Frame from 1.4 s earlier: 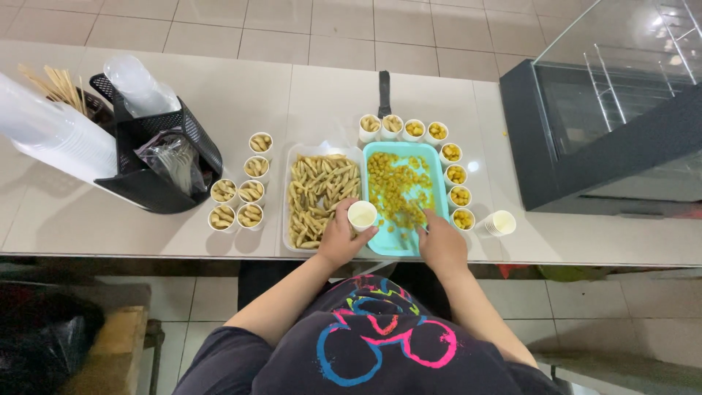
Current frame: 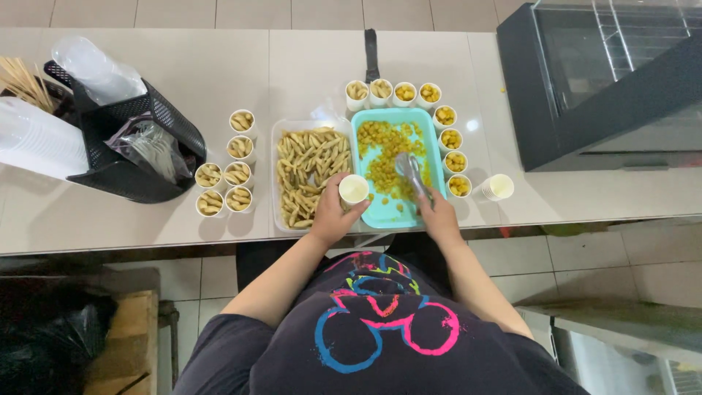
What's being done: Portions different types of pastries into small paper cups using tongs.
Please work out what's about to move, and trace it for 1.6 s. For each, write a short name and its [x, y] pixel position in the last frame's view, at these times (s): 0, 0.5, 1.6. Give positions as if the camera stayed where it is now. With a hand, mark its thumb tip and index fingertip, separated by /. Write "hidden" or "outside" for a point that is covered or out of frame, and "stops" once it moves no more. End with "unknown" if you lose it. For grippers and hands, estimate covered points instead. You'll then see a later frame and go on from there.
empty white paper cup: [353, 190] [369, 183] [381, 172]
left hand: [367, 203]/[347, 176] [383, 197]/[365, 170] [391, 185]/[376, 157]
right hand: [420, 196]/[426, 188] [435, 192]/[437, 188] [433, 189]/[431, 185]

